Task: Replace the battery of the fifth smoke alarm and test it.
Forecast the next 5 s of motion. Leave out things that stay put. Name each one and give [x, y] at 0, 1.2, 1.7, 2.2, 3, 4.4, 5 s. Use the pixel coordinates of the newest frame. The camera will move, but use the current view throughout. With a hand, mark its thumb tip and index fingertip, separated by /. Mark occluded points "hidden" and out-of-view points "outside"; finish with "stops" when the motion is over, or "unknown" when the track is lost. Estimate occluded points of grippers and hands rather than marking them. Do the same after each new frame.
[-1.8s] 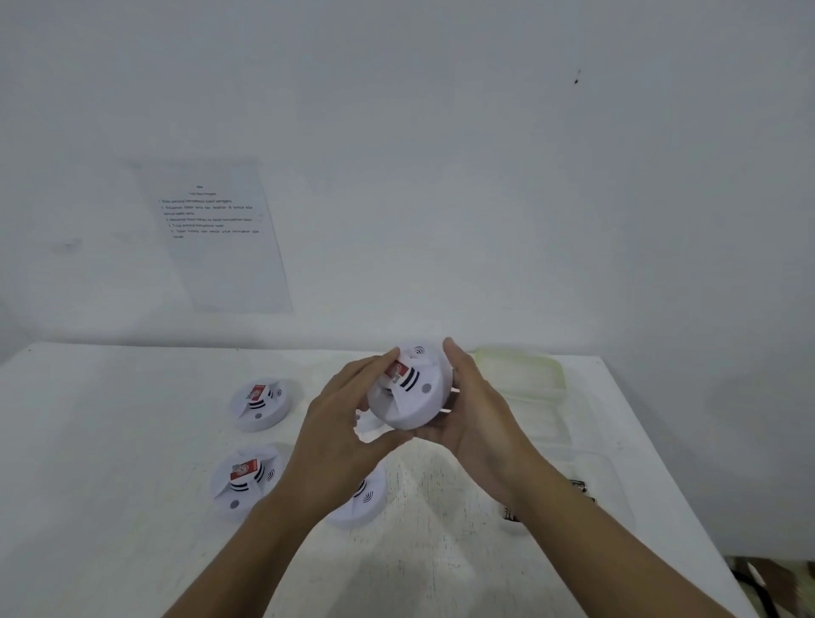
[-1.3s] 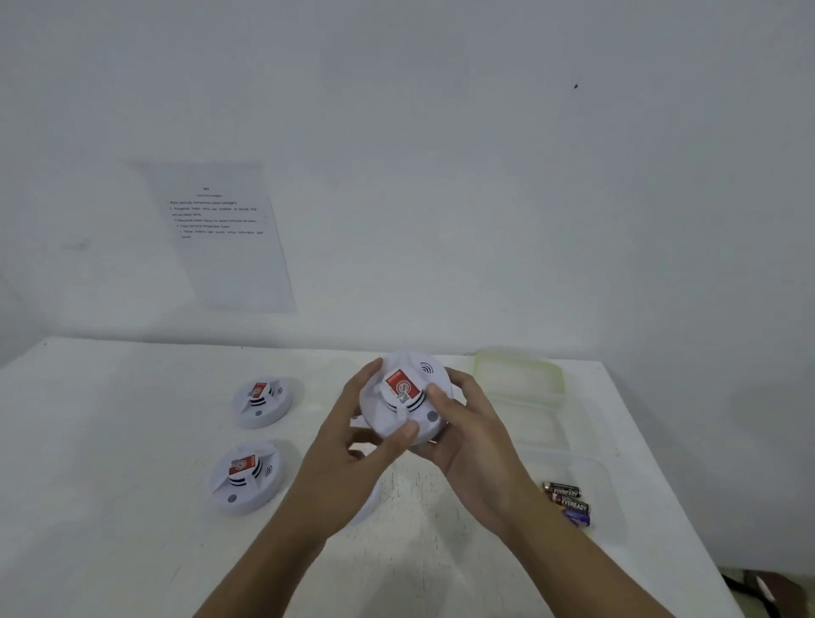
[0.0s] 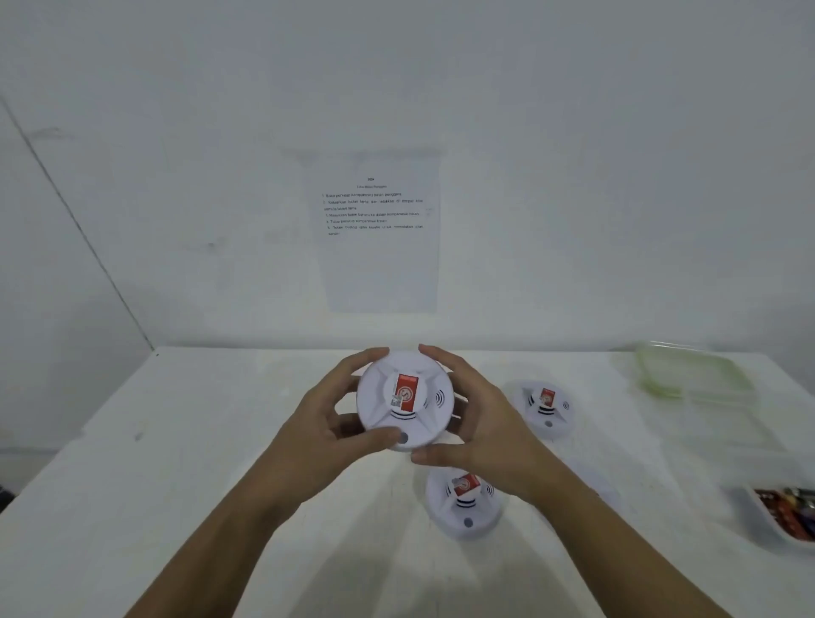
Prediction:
white round smoke alarm: [405, 400] [387, 398] [381, 397] [369, 397] [370, 399] [348, 444] [350, 459]
left hand: [402, 435]/[391, 356] [387, 436]/[374, 369] [379, 433]/[366, 367] [357, 437]/[352, 363] [354, 441]/[349, 364] [342, 477]/[333, 411] [341, 489]/[335, 427]
right hand: [412, 458]/[417, 357] [396, 454]/[396, 364] [388, 448]/[391, 360] [372, 447]/[375, 360] [383, 433]/[383, 362] [351, 469]/[354, 410] [366, 467]/[368, 449]

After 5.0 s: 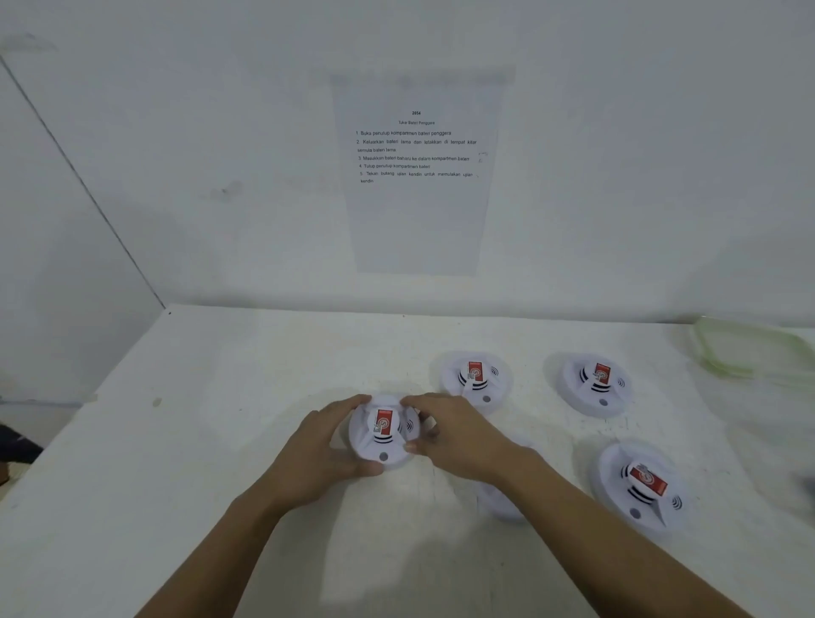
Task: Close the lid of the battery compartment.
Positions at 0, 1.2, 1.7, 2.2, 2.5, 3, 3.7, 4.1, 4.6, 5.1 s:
clear lid with green rim: [756, 348] [756, 348] [756, 348] [756, 348] [760, 347] [771, 333] outside outside outside outside
left hand: [382, 467]/[372, 400] [702, 412]/[707, 402] outside/[802, 380] [752, 340]/[708, 329] [729, 351]/[684, 322] [724, 348]/[679, 320] outside outside outside outside
right hand: [407, 443]/[408, 424] outside outside outside outside outside outside outside outside outside

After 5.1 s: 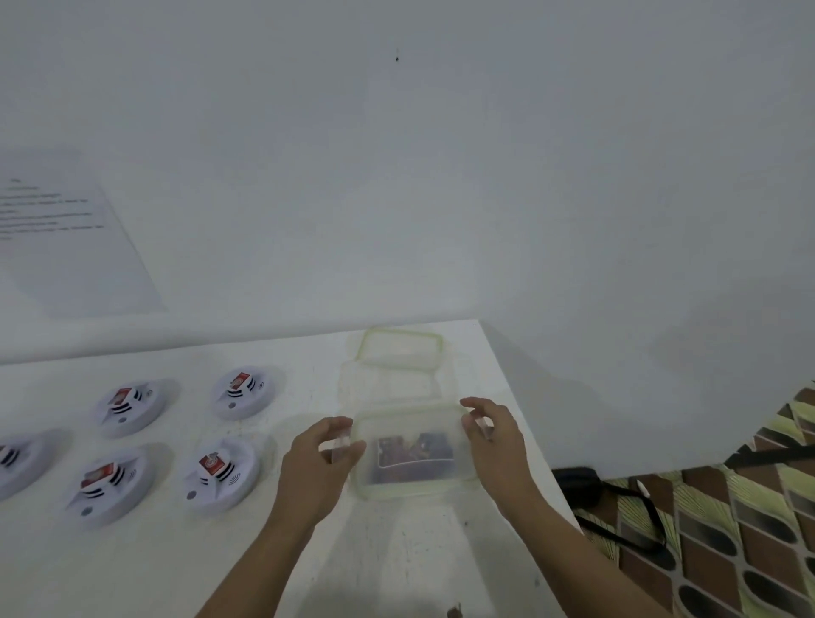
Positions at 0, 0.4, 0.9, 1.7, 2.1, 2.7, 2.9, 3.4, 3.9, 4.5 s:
clear lid with green rim: [413, 446] [407, 485] [409, 485] [410, 486] [408, 483] [404, 489] [405, 487] [409, 468] [408, 486] [408, 486]
left hand: [361, 441]/[352, 424] [356, 475]/[349, 455] [358, 463]/[371, 436] [357, 466]/[375, 449] [402, 542]/[384, 459] [394, 544]/[380, 459] [396, 540]/[380, 460] [397, 518]/[383, 438] [383, 435]/[383, 413] [380, 338]/[365, 327]
right hand: [468, 415]/[458, 403] [457, 439]/[450, 430] [452, 443]/[434, 436] [444, 448]/[433, 452] [451, 444]/[436, 441] [423, 548]/[415, 461] [421, 544]/[412, 460] [409, 510]/[407, 441] [433, 397]/[433, 397] [437, 336]/[450, 329]

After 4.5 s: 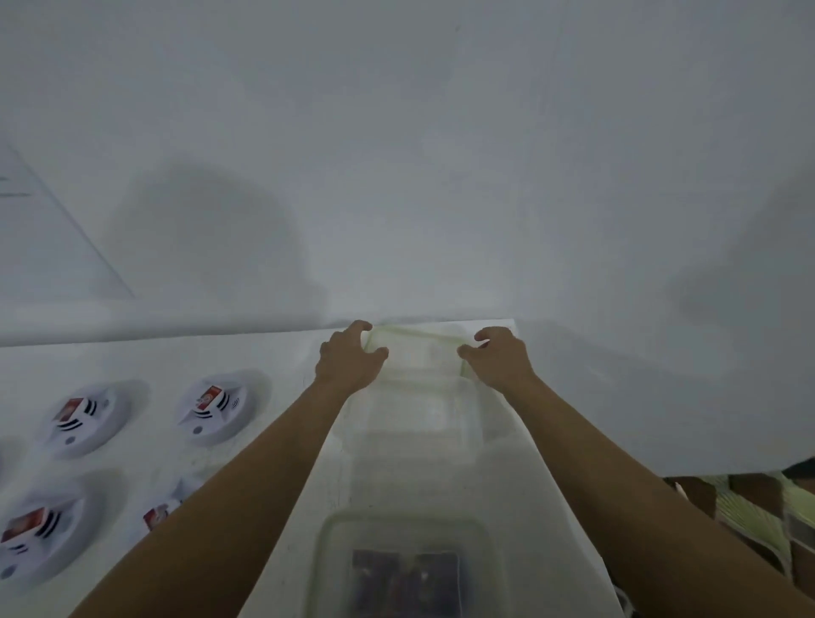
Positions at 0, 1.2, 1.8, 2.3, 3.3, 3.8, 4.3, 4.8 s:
clear lid with green rim: [419, 353] [404, 391] [413, 420] [413, 417] [403, 393] [404, 391] [406, 403] [405, 404]
left hand: [387, 347]/[370, 328] [321, 411]/[332, 402] [365, 385]/[344, 364] [383, 404]/[371, 371] [384, 374]/[367, 349] [383, 370]/[377, 353] [397, 457]/[392, 371] [396, 450]/[391, 376]
right hand: [461, 349]/[478, 336] [480, 399]/[467, 400] [469, 390]/[474, 373] [446, 413]/[463, 368] [435, 376]/[436, 348] [431, 371]/[431, 344] [418, 454]/[425, 365] [418, 451]/[425, 372]

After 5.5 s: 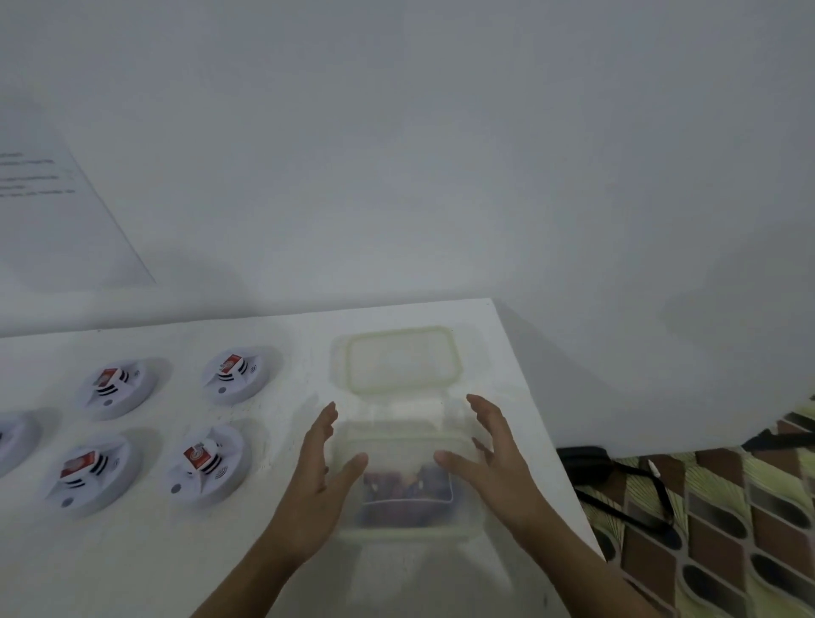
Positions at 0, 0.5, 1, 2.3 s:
clear lid with green rim: [407, 486] [414, 452] [412, 430] [412, 428]
clear plastic box of batteries: [407, 497] [414, 463] [413, 442] [413, 437]
left hand: [364, 454]/[339, 400] [372, 421]/[338, 376] [366, 403]/[349, 365] [367, 393]/[341, 357]
right hand: [436, 453]/[464, 396] [437, 414]/[477, 356] [435, 386]/[459, 347] [435, 383]/[452, 350]

